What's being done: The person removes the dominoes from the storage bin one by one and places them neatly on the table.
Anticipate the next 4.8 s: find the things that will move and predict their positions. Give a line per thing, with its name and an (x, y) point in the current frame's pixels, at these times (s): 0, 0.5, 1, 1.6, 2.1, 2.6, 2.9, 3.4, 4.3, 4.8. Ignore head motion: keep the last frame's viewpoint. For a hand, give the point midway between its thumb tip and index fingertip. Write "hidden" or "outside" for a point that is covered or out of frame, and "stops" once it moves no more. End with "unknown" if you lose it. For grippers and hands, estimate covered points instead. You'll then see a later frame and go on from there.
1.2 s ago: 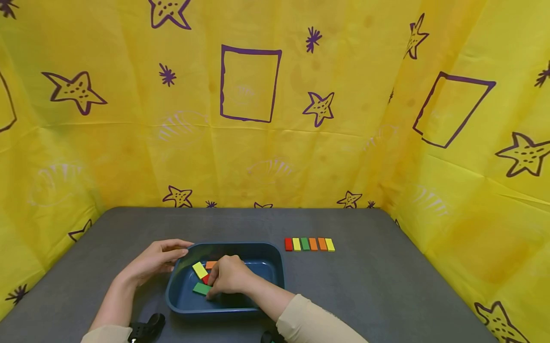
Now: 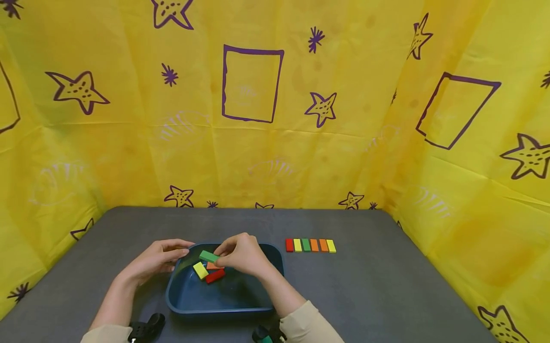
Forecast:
green domino: (209, 256) (226, 233) (263, 209) (295, 201) (322, 204) (338, 221) (339, 231) (339, 242) stops
right hand: (210, 263) (227, 241) (263, 217) (294, 207) (322, 210) (339, 227) (341, 238) (342, 249) (343, 252) (339, 238)

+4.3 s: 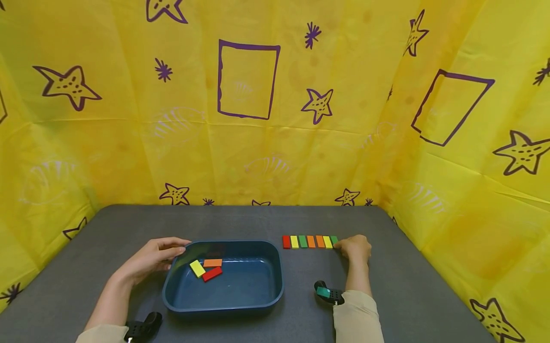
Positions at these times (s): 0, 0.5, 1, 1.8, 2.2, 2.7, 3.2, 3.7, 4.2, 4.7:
right hand: (339, 248) (336, 235) (322, 218) (276, 215) (248, 227) (227, 245) (216, 264) (211, 271) (214, 278) (215, 277)

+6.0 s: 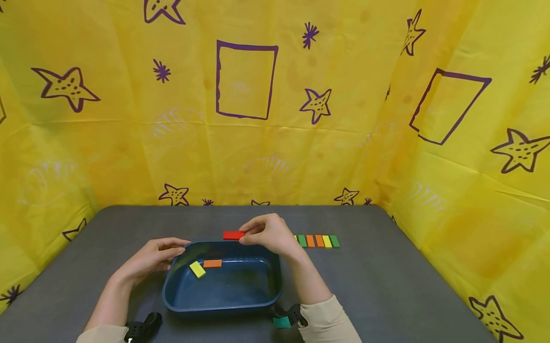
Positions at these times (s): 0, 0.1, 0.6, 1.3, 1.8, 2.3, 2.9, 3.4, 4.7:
red domino: (234, 235) (238, 230) (265, 208) (312, 198) (336, 208) (342, 229) (342, 239) (342, 240) hidden
right hand: (235, 239) (240, 234) (267, 212) (314, 202) (338, 214) (345, 237) (344, 246) (348, 248) (304, 206)

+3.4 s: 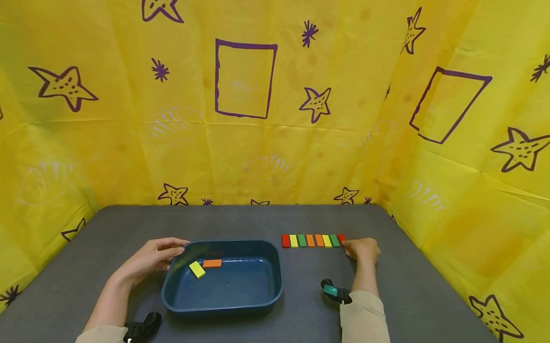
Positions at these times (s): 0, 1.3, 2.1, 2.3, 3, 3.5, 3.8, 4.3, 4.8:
orange domino: (212, 263) (212, 263) (212, 263) (212, 263) (209, 264) (211, 267) (211, 267) (214, 263) (235, 239)
right hand: (348, 247) (303, 206) (229, 243) (221, 251) (209, 266) (212, 276) (214, 276) (217, 269) (236, 247)

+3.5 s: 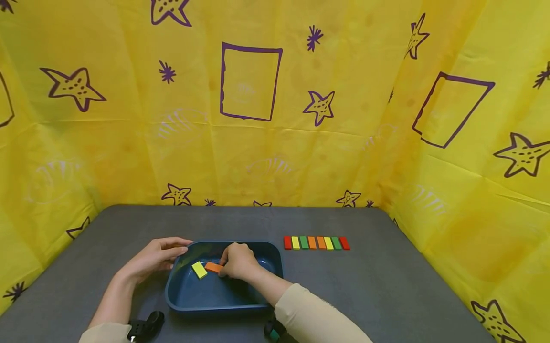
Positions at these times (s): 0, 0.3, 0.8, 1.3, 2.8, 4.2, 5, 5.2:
orange domino: (214, 267) (214, 267) (217, 263) (238, 240) (346, 229) (352, 242) stops
right hand: (215, 275) (217, 275) (221, 269) (240, 247) (348, 239) (355, 253) (350, 240) (342, 236)

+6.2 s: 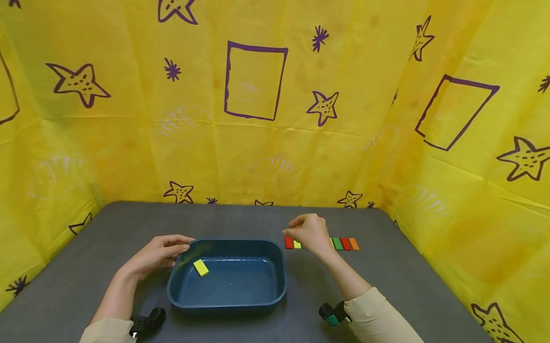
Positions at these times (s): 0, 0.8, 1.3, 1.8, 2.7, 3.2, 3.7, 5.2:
yellow domino: (201, 268) (201, 268) (201, 268) (201, 268) (199, 268) (202, 263) (209, 255) (272, 218)
right hand: (283, 233) (226, 250) (205, 264) (198, 266) (198, 272) (203, 271) (208, 264) (272, 226)

